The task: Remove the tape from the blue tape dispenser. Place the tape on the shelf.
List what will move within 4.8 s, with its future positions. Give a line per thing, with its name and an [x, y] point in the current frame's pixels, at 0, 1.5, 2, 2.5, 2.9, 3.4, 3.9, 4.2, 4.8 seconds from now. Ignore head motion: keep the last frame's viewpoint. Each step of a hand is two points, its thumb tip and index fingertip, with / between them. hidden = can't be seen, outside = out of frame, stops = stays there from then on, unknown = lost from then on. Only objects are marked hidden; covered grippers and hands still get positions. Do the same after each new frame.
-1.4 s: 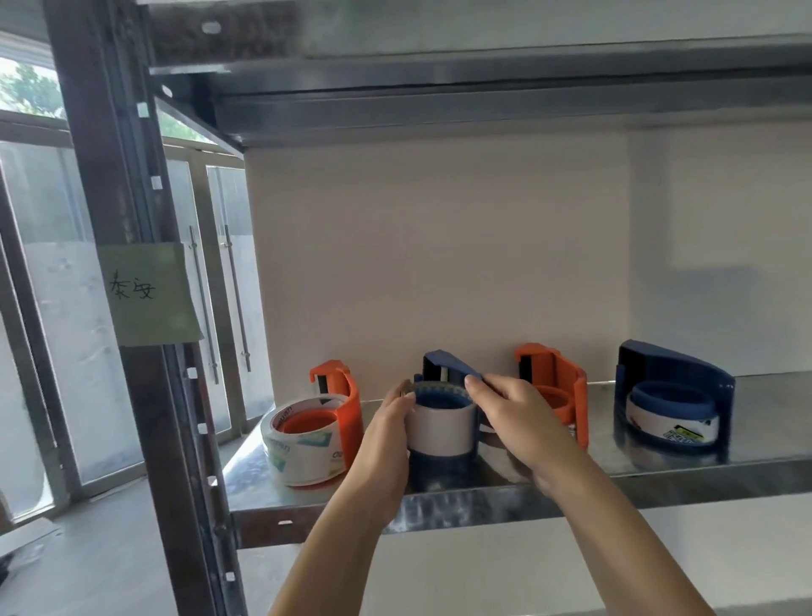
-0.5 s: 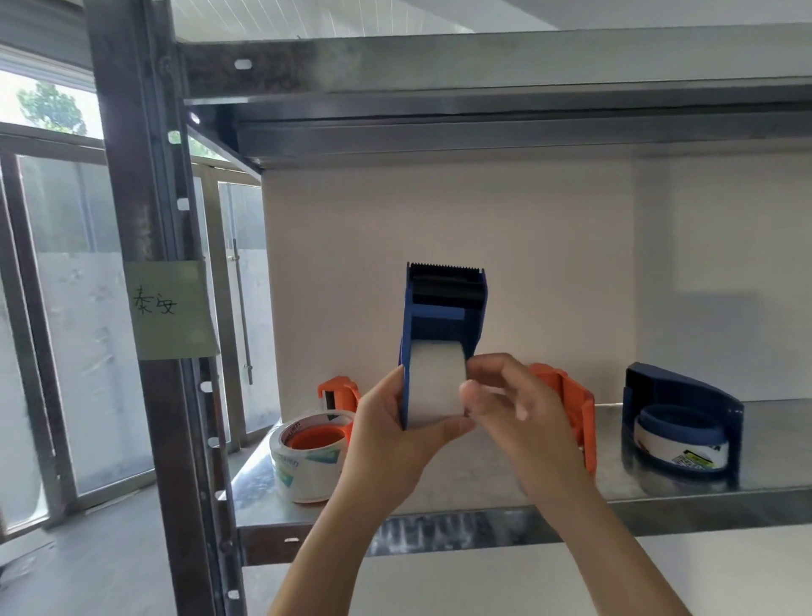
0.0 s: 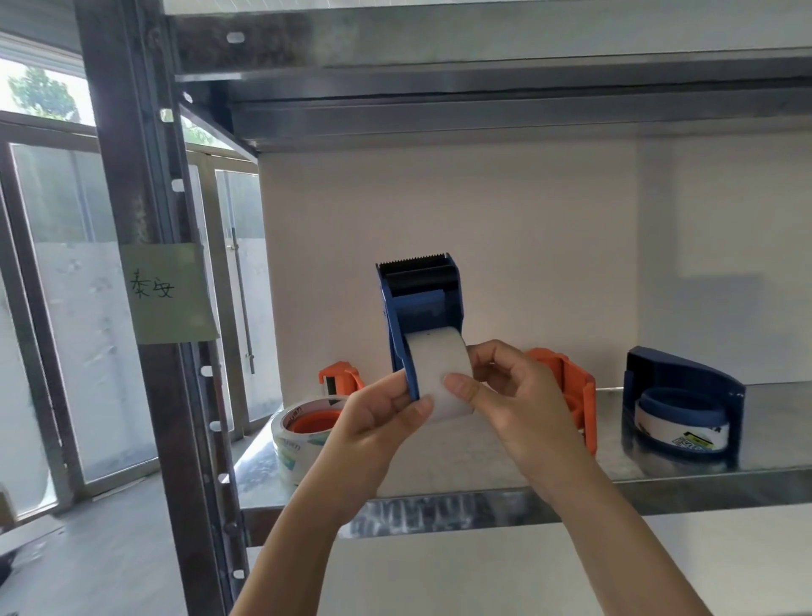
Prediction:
blue tape dispenser: [424, 323] [467, 368] [476, 411] [501, 437] [501, 437] [501, 437] [501, 437] [501, 437] hidden
plain white tape roll: [439, 371] [590, 338] [583, 349] [586, 358] [601, 362] [764, 395] outside outside outside
left hand: [433, 396]/[456, 386] [427, 375]/[443, 356] [417, 394]/[440, 404] [425, 390]/[411, 369] [588, 377]/[576, 358] [739, 404]/[734, 399] outside outside outside
right hand: [441, 377]/[451, 369] [593, 339]/[604, 339] [584, 350]/[594, 349] [588, 362]/[599, 363] [604, 366]/[615, 364] [779, 394]/[790, 425] outside outside outside

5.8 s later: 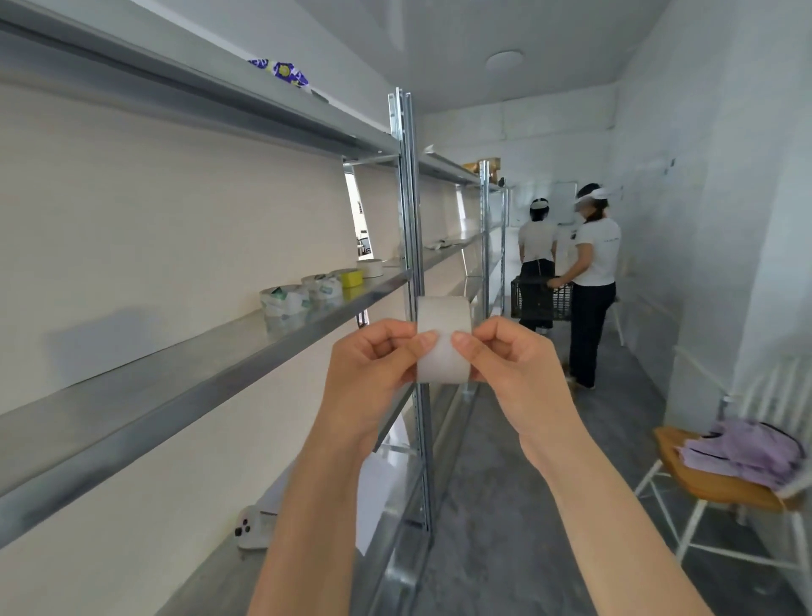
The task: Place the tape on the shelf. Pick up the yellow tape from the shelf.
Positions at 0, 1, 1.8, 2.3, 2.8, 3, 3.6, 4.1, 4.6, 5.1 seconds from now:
plain white tape roll: [444, 339] [410, 256] [365, 242] [358, 238] [352, 239] [358, 241] [360, 270] [371, 263] [384, 255] [398, 246]
yellow tape roll: [350, 277] [350, 277] [350, 277] [351, 273] [366, 235] [382, 226] [399, 233] [405, 235] [407, 239] [362, 249]
left hand: [431, 337]/[426, 332] [405, 255]/[402, 253] [357, 247]/[355, 244] [349, 243]/[345, 243] [343, 245]/[339, 244] [350, 245]/[346, 246] [353, 269]/[353, 267] [408, 244]/[404, 241] [411, 242]/[407, 247] [367, 253]/[366, 259]
right hand: [453, 334]/[458, 350] [417, 255]/[417, 262] [363, 242]/[368, 251] [347, 265]/[341, 261] [365, 236]/[367, 241] [382, 226]/[382, 230] [399, 234]/[401, 240] [406, 237]/[404, 242] [407, 240]/[407, 250] [367, 248]/[363, 265]

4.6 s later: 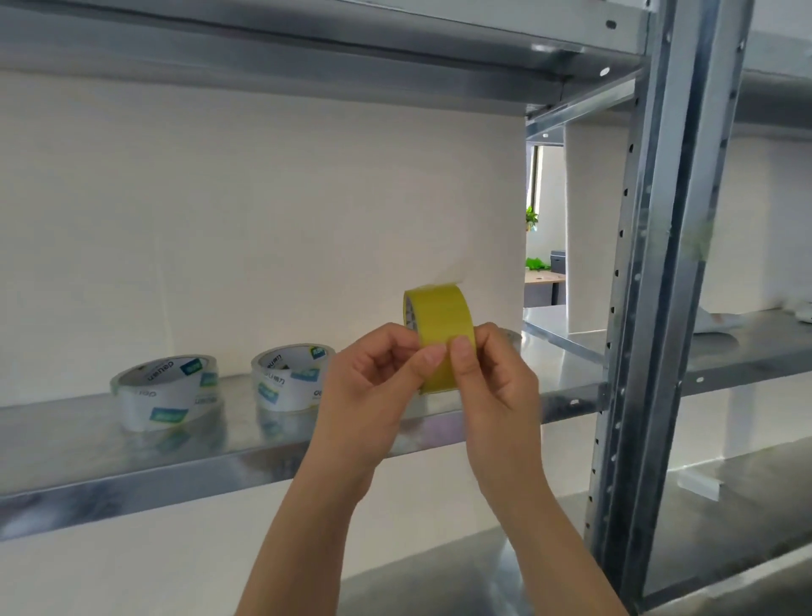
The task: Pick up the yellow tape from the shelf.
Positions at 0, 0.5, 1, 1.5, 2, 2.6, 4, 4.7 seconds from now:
plain white tape roll: [349, 366] [304, 369] hidden hidden hidden hidden hidden hidden
yellow tape roll: [439, 335] [111, 365] hidden hidden hidden hidden hidden hidden
left hand: [448, 350]/[440, 360] [69, 386]/[54, 405] unknown
right hand: [455, 337]/[449, 369] [81, 368]/[98, 411] unknown

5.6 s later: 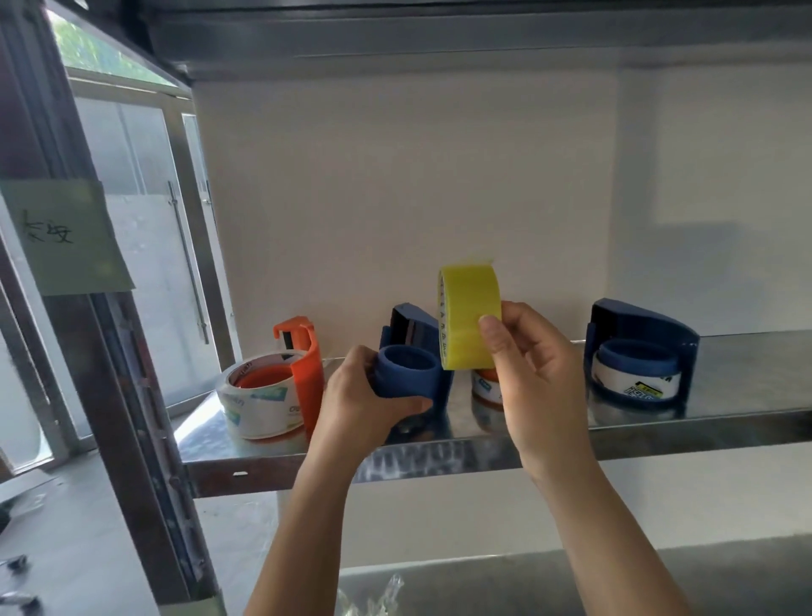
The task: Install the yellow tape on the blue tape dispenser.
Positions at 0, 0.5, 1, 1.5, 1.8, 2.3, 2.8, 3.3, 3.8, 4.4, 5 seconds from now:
blue tape dispenser: [411, 365] [419, 292] [434, 299] [434, 290] [424, 283] [397, 273] [395, 289] [404, 306] [403, 298] [427, 307] [415, 314]
yellow tape roll: [469, 316] [467, 315] [475, 325] [430, 340] [421, 337] [403, 335] [403, 350] [409, 364] [428, 358] [421, 370] [413, 373]
left hand: [426, 404]/[388, 363] [432, 367]/[413, 286] [457, 378]/[438, 285] [492, 326]/[483, 326] [482, 330]/[479, 332] [453, 351]/[456, 362] [467, 367]/[449, 372] [446, 363]/[429, 377] [454, 359]/[450, 381] [442, 348]/[443, 413] [457, 367]/[429, 418]
right hand: [488, 313]/[467, 325] [473, 319]/[468, 331] [488, 321]/[482, 308] [444, 362]/[443, 333] [438, 368]/[439, 343] [423, 318]/[421, 317] [400, 279]/[402, 282] [444, 193]/[448, 205] [561, 207]/[556, 225] [448, 156]/[453, 160] [429, 108]/[433, 127]

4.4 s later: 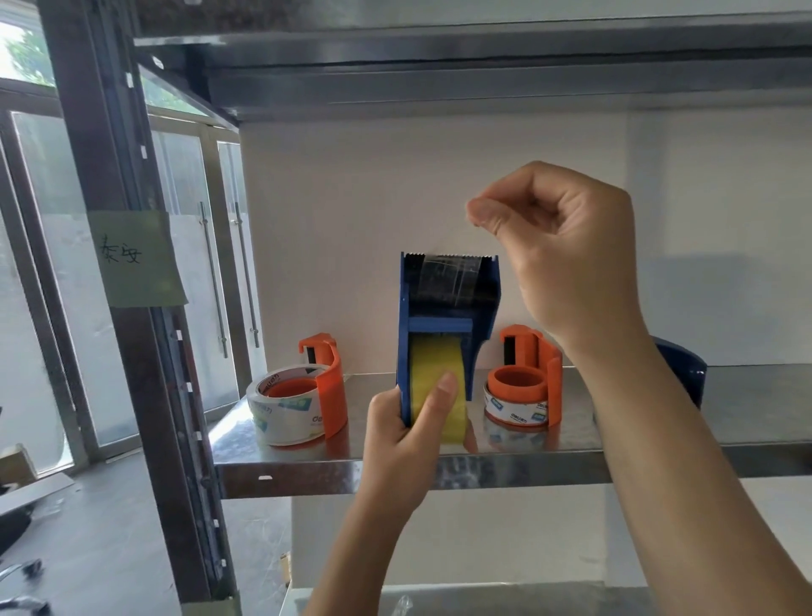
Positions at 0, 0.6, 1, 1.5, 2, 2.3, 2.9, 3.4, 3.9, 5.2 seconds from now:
blue tape dispenser: [444, 328] [430, 334] [431, 340] [430, 337] [421, 335] [419, 321] [458, 300] [426, 293] [414, 307] [408, 378]
yellow tape roll: [438, 384] [426, 385] [426, 390] [413, 397] [402, 392] [401, 382] [441, 344] [413, 339] [400, 343] [399, 404]
left hand: [458, 365]/[457, 424] [470, 382]/[444, 430] [456, 409]/[452, 438] [454, 416]/[431, 438] [393, 375]/[401, 437] [372, 339]/[392, 386] [389, 325]/[418, 327] [388, 355]/[388, 322] [359, 352]/[374, 333] [376, 383]/[386, 362]
right hand: [466, 198]/[470, 202] [451, 159]/[454, 174] [458, 174]/[462, 187] [456, 246]/[460, 256] [445, 288]/[434, 291] [468, 289]/[438, 265] [491, 313]/[481, 268] [473, 335]/[468, 385] [405, 387]/[434, 281] [402, 418]/[408, 369]

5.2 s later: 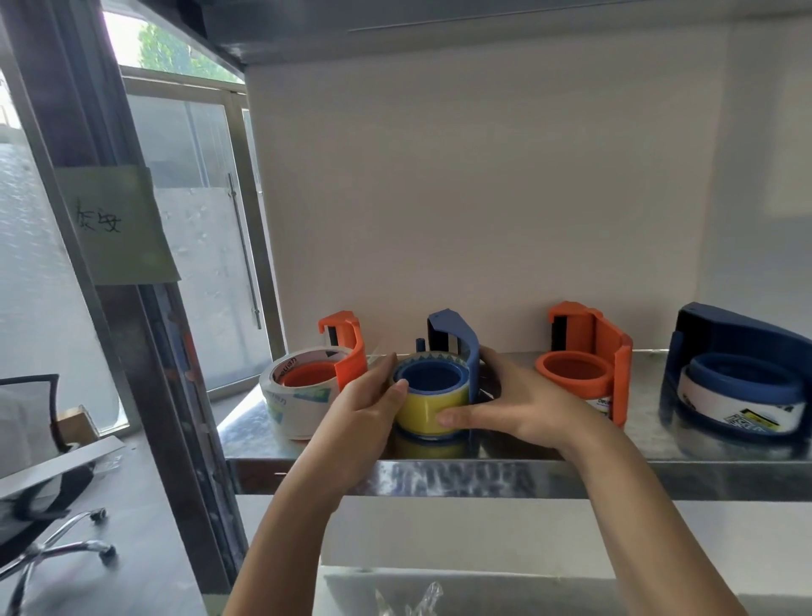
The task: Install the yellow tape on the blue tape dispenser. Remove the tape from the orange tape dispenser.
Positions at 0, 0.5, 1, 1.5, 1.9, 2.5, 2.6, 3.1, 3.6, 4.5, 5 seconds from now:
blue tape dispenser: [441, 371] [446, 368] [491, 366] stops
yellow tape roll: [430, 403] [432, 400] [469, 398] stops
orange tape dispenser: [586, 365] [586, 365] [586, 365] [608, 361] [623, 351] [586, 281] [584, 281] [627, 289] [614, 290] [645, 282] [599, 350]
narrow printed tape roll: [596, 405] [596, 405] [596, 405] [593, 406] [605, 400] [566, 333] [579, 339] [629, 337] [777, 310] [712, 316] [647, 344]
left hand: [404, 372]/[414, 347] [406, 374]/[414, 345] [471, 306]/[460, 298] [555, 369]/[580, 364] [570, 377]/[580, 346] [601, 390]/[579, 358] [600, 394]/[586, 369] [597, 384]/[602, 349] [585, 375]/[588, 343] [559, 333]/[537, 285] [546, 376]/[565, 387]
right hand: [433, 414]/[441, 354] [428, 416]/[439, 361] [586, 311]/[590, 255] [597, 350]/[610, 309] [617, 350]/[626, 305] [644, 348]/[654, 309] [592, 377]/[599, 348] [590, 364]/[589, 354] [741, 331]/[732, 336] [670, 323]/[645, 317] [618, 355]/[643, 391]

